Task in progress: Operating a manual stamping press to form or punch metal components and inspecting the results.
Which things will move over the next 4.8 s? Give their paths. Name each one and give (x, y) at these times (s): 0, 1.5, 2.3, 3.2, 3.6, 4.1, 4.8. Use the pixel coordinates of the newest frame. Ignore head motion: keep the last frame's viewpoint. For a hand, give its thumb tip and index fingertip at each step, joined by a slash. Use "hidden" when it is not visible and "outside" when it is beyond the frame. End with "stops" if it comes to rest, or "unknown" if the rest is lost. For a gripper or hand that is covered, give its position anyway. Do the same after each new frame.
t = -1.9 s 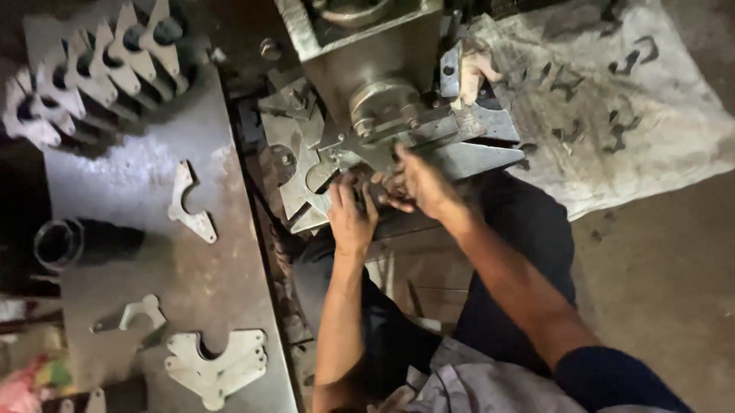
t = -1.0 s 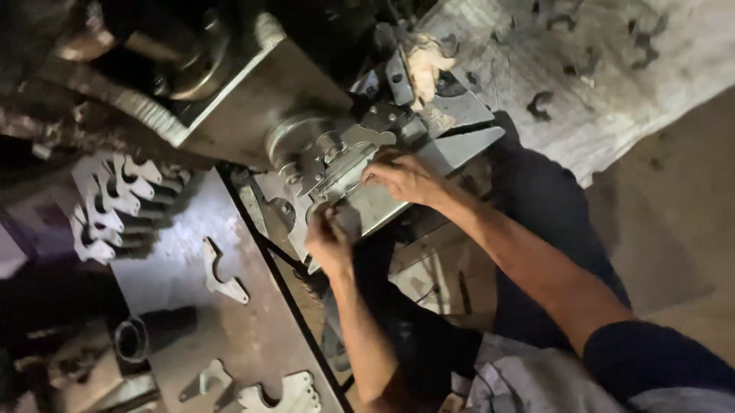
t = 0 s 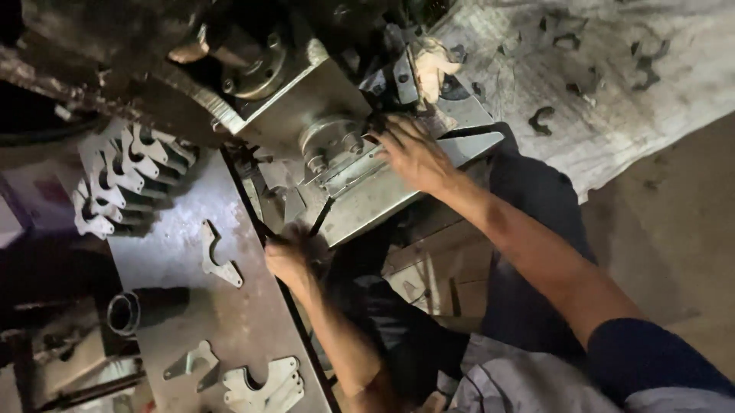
flat notched metal plate: (294, 212) (337, 174) (342, 193) (350, 154) (353, 149) (378, 135) hidden
flat notched metal plate: (214, 260) (214, 260) (214, 260) (214, 260) (214, 260) (183, 244) (207, 248)
left hand: (295, 225)/(288, 243) (345, 195)/(341, 194) (338, 189)/(338, 183) (355, 208)/(360, 203) (354, 203)/(359, 199) (209, 246)/(190, 253) (210, 245)/(205, 249)
right hand: (382, 158)/(373, 130) (360, 172)/(358, 183) (373, 203)/(372, 209) (358, 190)/(352, 190) (369, 178)/(355, 183) (382, 144)/(376, 133) (415, 133)/(393, 148)

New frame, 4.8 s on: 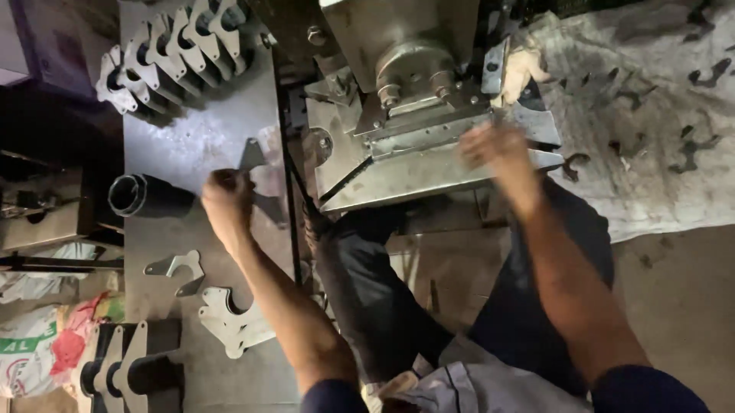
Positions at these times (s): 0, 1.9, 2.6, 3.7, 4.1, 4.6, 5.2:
flat notched metal plate: (249, 181) (368, 81) (403, 114) (453, 92) (453, 95) (595, 57) hidden
left hand: (253, 179)/(245, 181) (343, 130)/(337, 135) (381, 111)/(376, 104) (373, 160)/(376, 163) (381, 169)/(382, 170) (392, 175)/(386, 178) (403, 223)/(401, 214)
right hand: (504, 135)/(472, 143) (373, 108)/(370, 129) (434, 121)/(423, 112) (436, 146)/(432, 137) (436, 130)/(443, 97) (590, 60)/(582, 56) (420, 174)/(419, 167)

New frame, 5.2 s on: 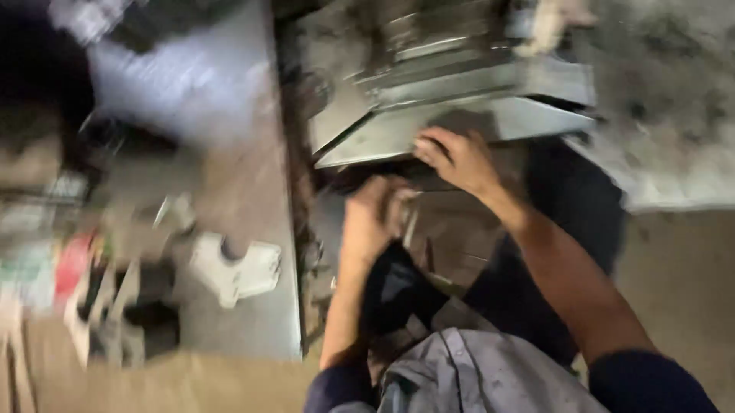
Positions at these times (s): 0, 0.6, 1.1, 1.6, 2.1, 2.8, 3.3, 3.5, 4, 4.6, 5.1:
bent notched metal plate: (176, 211) (176, 211) (199, 205) (465, 128) hidden hidden hidden hidden hidden hidden hidden
thin stack of metal plates: (234, 271) (234, 271) (278, 266) (219, 295) (255, 220) (251, 191) (255, 214) (259, 209) (259, 217) (351, 98) (376, 57)
left hand: (403, 197)/(401, 187) (207, 280)/(177, 284) (210, 229)/(213, 225) (458, 127)/(470, 95) (459, 206)/(463, 176) (240, 257)/(241, 250) (259, 221)/(229, 194) (263, 218)/(242, 192) (275, 216)/(248, 196) (252, 214)/(216, 204) (221, 262)/(197, 263)
right hand: (423, 146)/(422, 138) (293, 280)/(280, 242) (281, 281)/(256, 270) (293, 240)/(291, 231) (289, 233)/(281, 216) (270, 200)/(262, 177) (269, 224)/(256, 201) (271, 219)/(260, 194) (269, 233)/(258, 202) (353, 117)/(347, 98) (373, 88)/(379, 67)

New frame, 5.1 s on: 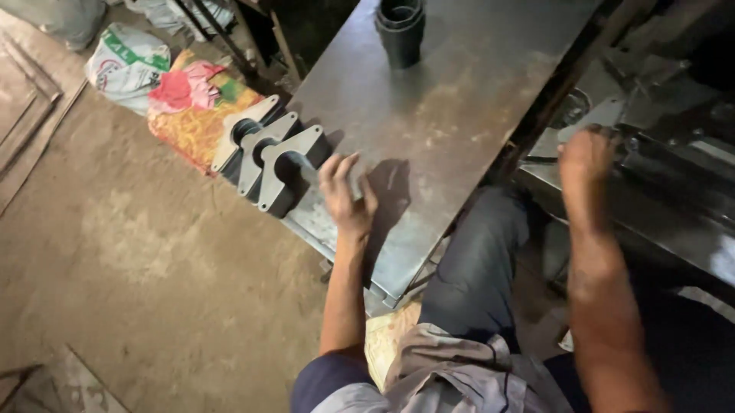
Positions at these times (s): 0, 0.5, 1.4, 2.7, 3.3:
tall stack of metal plates: (284, 169) (284, 163) (335, 185) (432, 240) (459, 255)
left hand: (363, 172)/(353, 157) (285, 202)/(258, 196) (337, 237)/(313, 225) (436, 241)/(421, 226) (446, 269)/(428, 240)
right hand: (561, 144)/(583, 134) (369, 166)/(376, 117) (366, 185)/(357, 138) (441, 275)/(429, 267) (478, 290)/(461, 277)

